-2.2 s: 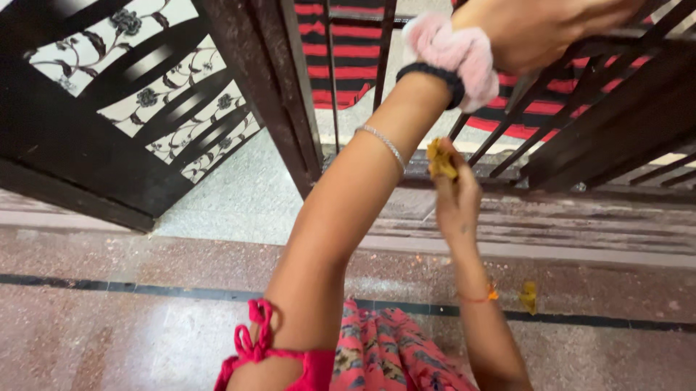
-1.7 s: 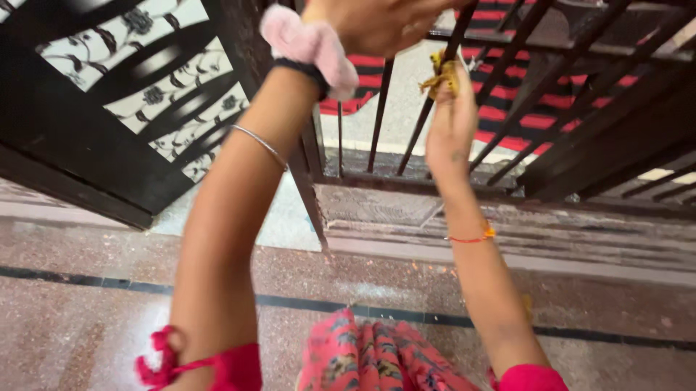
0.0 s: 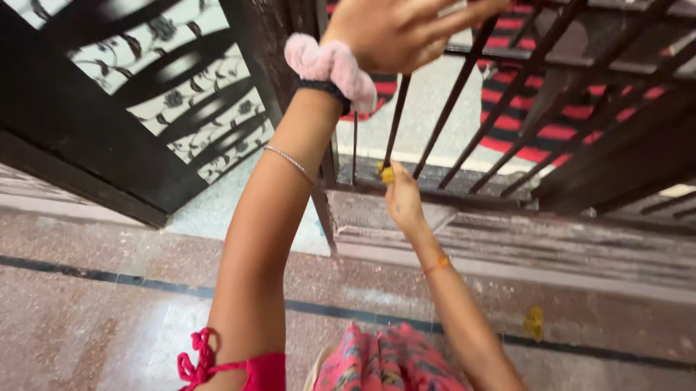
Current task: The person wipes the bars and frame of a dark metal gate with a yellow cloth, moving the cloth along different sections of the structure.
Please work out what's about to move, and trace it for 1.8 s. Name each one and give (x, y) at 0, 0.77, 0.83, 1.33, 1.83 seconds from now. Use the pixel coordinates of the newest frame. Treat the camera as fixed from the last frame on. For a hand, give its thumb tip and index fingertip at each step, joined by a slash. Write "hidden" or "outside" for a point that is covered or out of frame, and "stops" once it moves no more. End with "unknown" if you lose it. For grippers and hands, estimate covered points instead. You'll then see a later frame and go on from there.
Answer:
yellow cloth: (386, 174) hidden hidden hidden (360, 167)
right hand: (390, 173)/(390, 157) (343, 103)/(351, 72) (347, 99)/(351, 72) (362, 110)/(362, 91) (356, 172)/(365, 161)

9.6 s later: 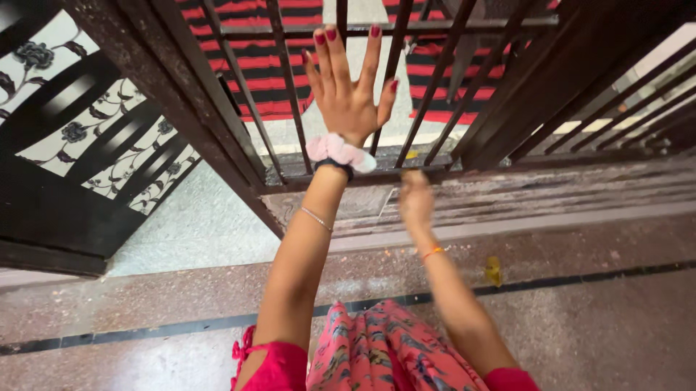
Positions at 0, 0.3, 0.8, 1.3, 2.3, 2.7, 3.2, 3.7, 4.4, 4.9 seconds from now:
yellow cloth: (411, 155) (402, 153) (388, 148) (449, 159) (608, 26) (499, 111) (552, 36) (553, 39) (477, 140) outside
left hand: (387, 72)/(374, 30) (403, 63)/(377, 24) (399, 56)/(373, 13) (381, 57)/(355, 12) (353, 49)/(315, 6) (365, 47)/outside (366, 55)/(338, 6) (350, 56)/(322, 8) (345, 51)/(324, 4) (345, 52)/(317, 6)
right hand: (406, 183)/(403, 173) (375, 181)/(368, 173) (385, 170)/(386, 170) (452, 167)/(449, 158) (618, 58)/(630, 16) (508, 126)/(498, 119) (565, 61)/(554, 33) (580, 57)/(563, 33) (487, 143)/(478, 137) outside

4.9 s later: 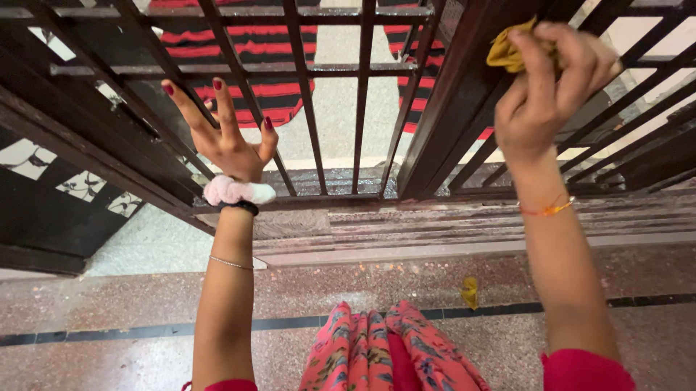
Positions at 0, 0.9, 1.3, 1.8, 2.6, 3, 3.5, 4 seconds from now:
yellow cloth: (514, 49) (424, 171) (432, 169) (433, 118) (548, 113) (558, 46) (533, 51) (511, 93)
left hand: (263, 113)/(217, 79) (275, 108)/(254, 73) (273, 109)/(247, 74) (259, 100)/(215, 67) (493, 71)/(532, 33) (497, 68)/(524, 33) (499, 71)/(522, 38) (499, 72)/(520, 38)
right hand: (530, 56)/(511, 35) (431, 174)/(426, 171) (432, 166)/(432, 164) (443, 126)/(432, 122) (539, 122)/(557, 108) (523, 67)/(580, 23) (520, 51)/(532, 45) (500, 84)/(510, 80)

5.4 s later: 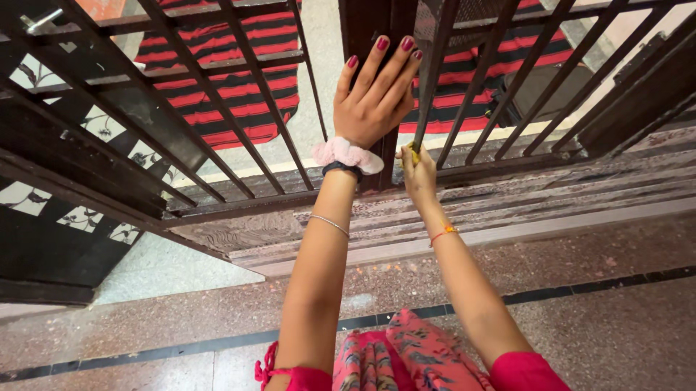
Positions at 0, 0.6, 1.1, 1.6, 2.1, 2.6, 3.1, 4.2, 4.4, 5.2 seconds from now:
yellow cloth: (409, 155) (420, 184) (414, 165) (411, 160) (406, 164) (398, 162) (402, 171) (421, 142) (410, 161) (428, 124)
left hand: (398, 78)/(415, 53) (393, 80)/(409, 54) (390, 76)/(397, 54) (391, 73)/(405, 48) (452, 87)/(504, 51) (448, 52)/(458, 30) (441, 51)/(420, 42) (467, 39)/(524, 3) (464, 46)/(514, 5) (460, 48)/(512, 7)
right hand: (404, 146)/(404, 151) (430, 185)/(427, 168) (419, 188)/(413, 160) (421, 196)/(412, 163) (416, 194)/(414, 158) (414, 187)/(406, 155) (416, 181)/(409, 173) (428, 128)/(423, 129) (411, 152)/(413, 141) (451, 101)/(445, 90)

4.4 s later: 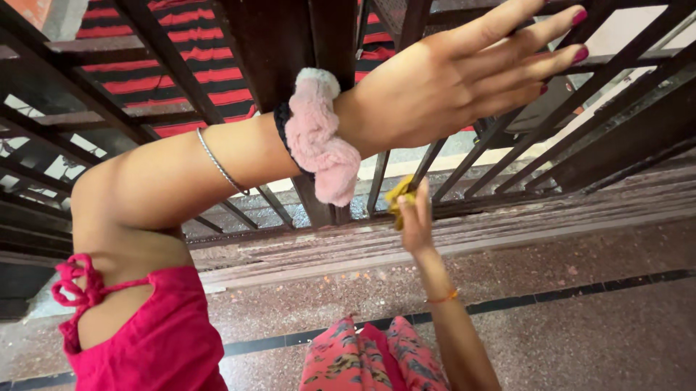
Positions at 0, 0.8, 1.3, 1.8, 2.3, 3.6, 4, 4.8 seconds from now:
yellow cloth: (400, 198) (423, 170) (401, 200) (532, 126) (469, 163) (440, 193) (425, 179) (427, 207)
left hand: (467, 104)/(523, 72) (463, 107)/(521, 74) (473, 95)/(531, 71) (476, 100)/(548, 64) (469, 97)/(537, 69) (470, 103)/(525, 78) (479, 96)/(532, 76) (473, 102)/(521, 73)
right hand: (402, 190)/(403, 176) (448, 151)/(441, 134) (406, 193)/(407, 191) (515, 124)/(551, 101) (478, 157)/(491, 143) (449, 206)/(458, 192) (424, 215)/(417, 184) (443, 233)/(438, 211)

